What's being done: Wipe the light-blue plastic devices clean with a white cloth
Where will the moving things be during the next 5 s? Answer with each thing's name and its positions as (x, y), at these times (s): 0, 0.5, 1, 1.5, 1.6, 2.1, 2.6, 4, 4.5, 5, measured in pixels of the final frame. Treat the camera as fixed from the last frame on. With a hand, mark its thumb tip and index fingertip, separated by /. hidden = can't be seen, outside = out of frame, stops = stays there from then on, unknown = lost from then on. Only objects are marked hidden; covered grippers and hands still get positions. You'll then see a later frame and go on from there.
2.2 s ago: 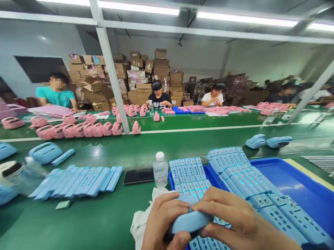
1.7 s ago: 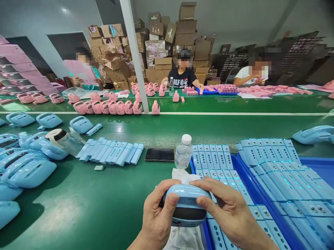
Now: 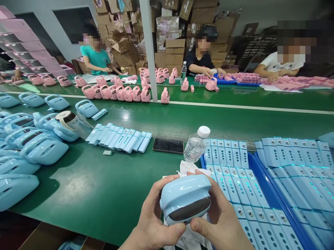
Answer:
light-blue speaker with handle: (186, 199) (180, 200) (173, 199) (144, 182) (144, 182) (144, 176) (158, 185) (170, 195) (143, 182) (154, 183)
white cloth: (190, 208) (190, 208) (190, 208) (190, 208) (180, 192) (184, 193) (191, 197) (191, 197) (186, 197) (183, 189)
left hand: (184, 230)/(174, 179) (177, 228)/(172, 180) (168, 224)/(163, 181) (146, 198)/(133, 173) (146, 198)/(133, 173) (146, 189)/(133, 173) (160, 203)/(146, 176) (174, 205)/(157, 184) (149, 193)/(134, 178) (162, 199)/(148, 176)
right hand: (191, 222)/(195, 175) (187, 214)/(190, 178) (182, 205)/(185, 174) (177, 203)/(170, 192) (179, 200)/(170, 193) (177, 200)/(170, 191) (170, 193)/(177, 164) (192, 190)/(187, 169) (181, 202)/(172, 190) (167, 183)/(163, 182)

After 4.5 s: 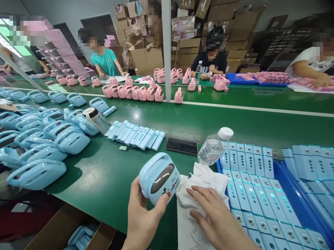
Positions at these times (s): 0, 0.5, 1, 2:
light-blue speaker with handle: (160, 179) (171, 182) hidden hidden
white cloth: (201, 201) (201, 192) (191, 182) (196, 197)
left hand: (166, 191)/(150, 175) (180, 198)/(164, 174) unknown
right hand: (195, 205)/(186, 191) (185, 183)/(182, 182) (184, 199)/(178, 192) (178, 203)/(173, 192)

